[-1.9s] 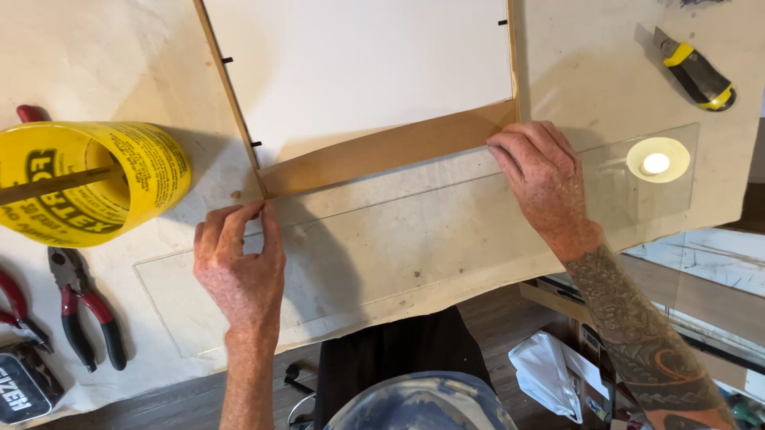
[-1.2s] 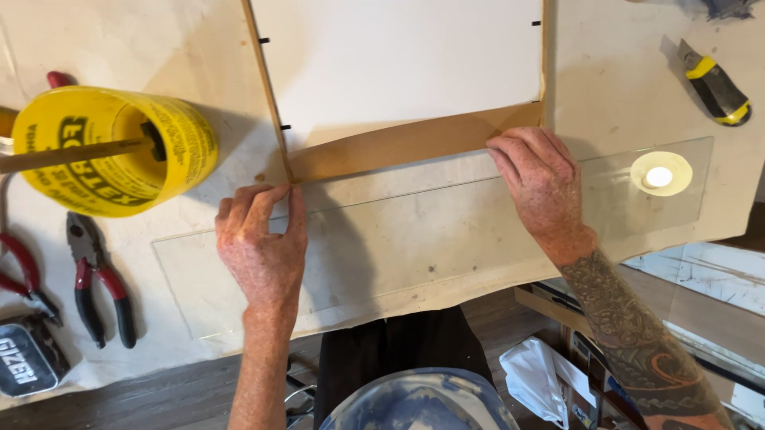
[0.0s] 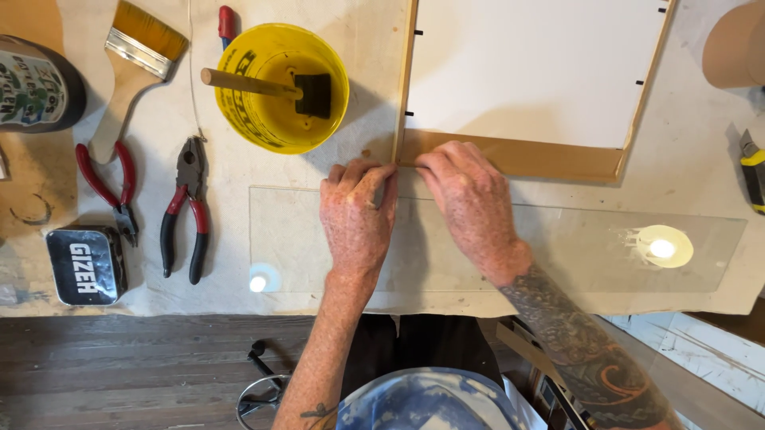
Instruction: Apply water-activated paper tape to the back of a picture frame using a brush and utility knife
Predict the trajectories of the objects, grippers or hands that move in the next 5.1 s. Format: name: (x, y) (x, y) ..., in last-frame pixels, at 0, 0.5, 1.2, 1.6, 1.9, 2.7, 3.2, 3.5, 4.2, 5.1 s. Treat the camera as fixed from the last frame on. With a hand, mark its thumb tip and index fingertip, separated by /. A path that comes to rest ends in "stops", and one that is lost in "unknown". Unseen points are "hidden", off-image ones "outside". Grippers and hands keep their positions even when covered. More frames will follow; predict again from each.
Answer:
left hand: (392, 173)/(394, 168) (391, 170)/(394, 164) (399, 167)/(408, 167) (397, 169)/(410, 169) (397, 172)/(408, 170) (397, 176)/(411, 169) (403, 169)/(412, 169) (403, 168)/(410, 168) (403, 168)/(410, 168) (403, 164)/(405, 160)
right hand: (421, 171)/(421, 167) (429, 171)/(430, 166) (487, 173)/(493, 174) (539, 176)/(544, 178) (578, 179)/(581, 178) (608, 183)/(618, 181) (592, 190)/(605, 181) (571, 181)/(579, 180) (520, 177)/(525, 175) (421, 167)/(417, 166)

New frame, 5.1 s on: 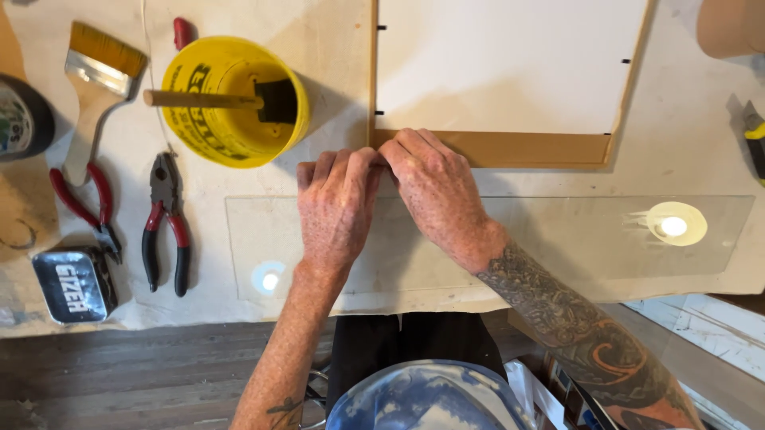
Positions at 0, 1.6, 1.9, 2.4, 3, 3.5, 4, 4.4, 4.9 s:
dark cloth: hidden outside (659, 270) (619, 185) (559, 186) (404, 183) (387, 181) (577, 188) (610, 174)
left hand: (375, 164)/(375, 160) (574, 241)/(578, 210) (696, 286)/(668, 252) (403, 194)/(385, 165) (377, 175)/(376, 154) (364, 171)/(367, 154) (366, 170)/(370, 155) stops
right hand: (398, 165)/(393, 164) outside (675, 250)/(673, 242) (608, 182)/(618, 163) (544, 174)/(553, 160) (389, 173)/(394, 157) (380, 178)/(381, 158) (567, 179)/(574, 164) (617, 185)/(611, 154)

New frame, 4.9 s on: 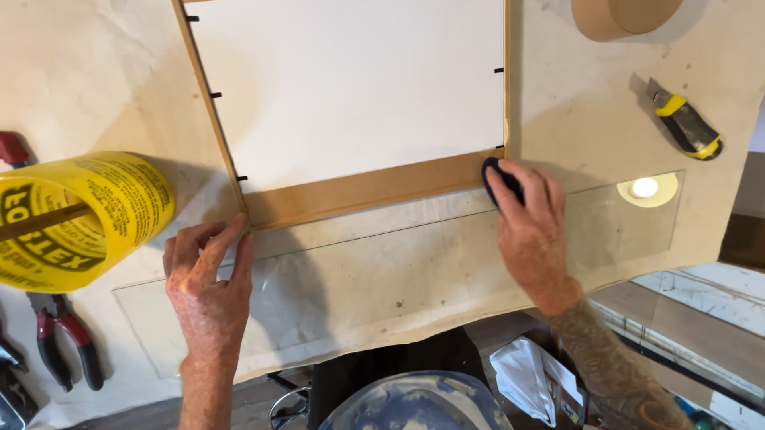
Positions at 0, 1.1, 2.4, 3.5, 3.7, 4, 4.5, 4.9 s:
dark cloth: (502, 183) (385, 188) (424, 179) (503, 178) (501, 185) (410, 194) (357, 201) (760, 76)
left hand: (240, 233)/(239, 222) (233, 241)/(231, 222) (243, 237)/(239, 220) (240, 236)/(236, 219) (241, 233)/(233, 217) (235, 232)/(226, 217) (229, 252)/(224, 217) (312, 257)/(302, 233)
right hand: (507, 195)/(490, 167) (359, 224)/(341, 188) (413, 221)/(393, 178) (497, 197)/(491, 172) (490, 186)/(488, 169) (398, 202)/(395, 187) (363, 222)/(350, 203) (754, 74)/outside

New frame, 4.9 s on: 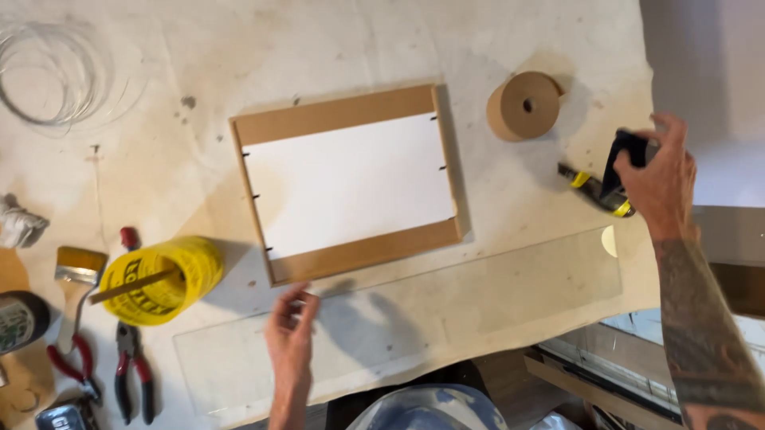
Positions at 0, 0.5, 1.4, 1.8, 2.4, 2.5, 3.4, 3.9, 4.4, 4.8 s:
wooden picture frame with white backing: (349, 183) (349, 183) (374, 145) (372, 154) (366, 158) (346, 170) stops
dark cloth: (625, 158) (606, 133) (606, 133) (606, 133) (606, 133) (606, 133) (606, 133) (606, 133) (606, 133) hidden
roll of brown paper tape: (524, 106) (524, 106) (524, 106) (524, 106) (524, 106) (524, 106) (519, 101) (490, 221) (367, 314) (327, 273)
strip of brown paper tape: (366, 252) (366, 252) (299, 144) (294, 152) (279, 160) (276, 188) stops
left hand: (316, 301)/(310, 283) (406, 263)/(396, 256) (314, 204)/(276, 188) (301, 212)/(270, 189) (299, 216)/(264, 190) (322, 220)/(299, 191) (526, 133)/(540, 74) (510, 225)/(442, 195) (316, 321)/(326, 298) (284, 287)/(279, 277)
right hand: (621, 156)/(651, 121) (375, 92)/(365, 59) (421, 176)/(440, 142) (411, 172)/(437, 144) (423, 175)/(441, 149) (444, 182)/(448, 156) (571, 206)/(563, 207) (469, 245)/(494, 202) (373, 333)/(376, 289) (346, 302)/(342, 247)

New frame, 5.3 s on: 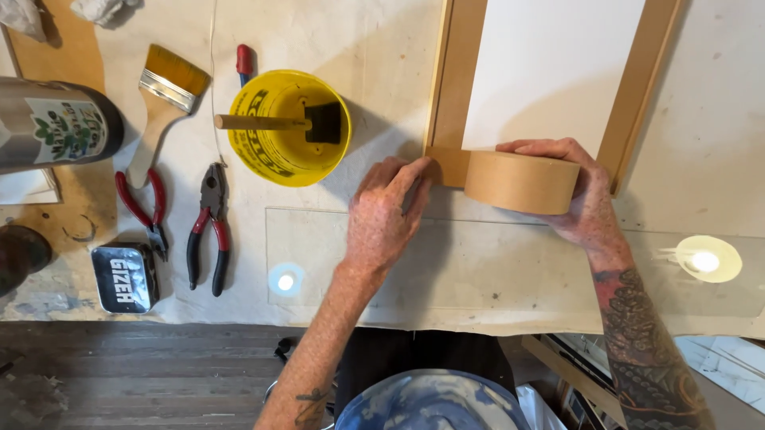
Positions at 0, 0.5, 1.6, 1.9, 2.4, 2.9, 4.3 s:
roll of brown paper tape: (521, 182) (523, 180) (524, 182) (522, 183) (522, 184) (526, 184) (719, 206)
left hand: (425, 179)/(426, 161) (422, 179)/(426, 162) (427, 175)/(427, 163) (427, 175)/(426, 162) (424, 177)/(423, 170) (427, 174)/(430, 164) (432, 181)/(440, 178)
right hand: (500, 211)/(516, 151) (518, 199)/(530, 155) (519, 193)/(529, 158) (517, 195)/(529, 157) (500, 209)/(517, 155) (509, 211)/(524, 155) (677, 224)/(702, 182)

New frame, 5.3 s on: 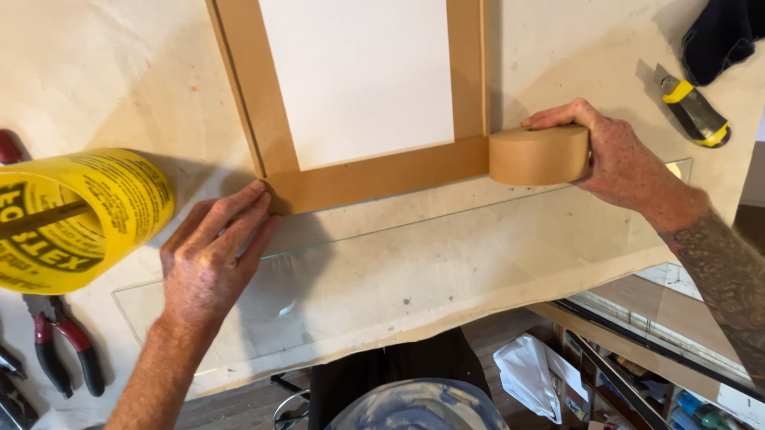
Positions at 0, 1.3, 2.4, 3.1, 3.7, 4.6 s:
roll of brown paper tape: (539, 155) (575, 136) outside stops
left hand: (272, 205)/(269, 196) (483, 181)/(483, 144) (676, 214)/(671, 161) outside outside outside/(758, 28)
right hand: (544, 178)/(541, 124) (593, 149)/(642, 87) (757, 220)/(764, 157) outside outside outside

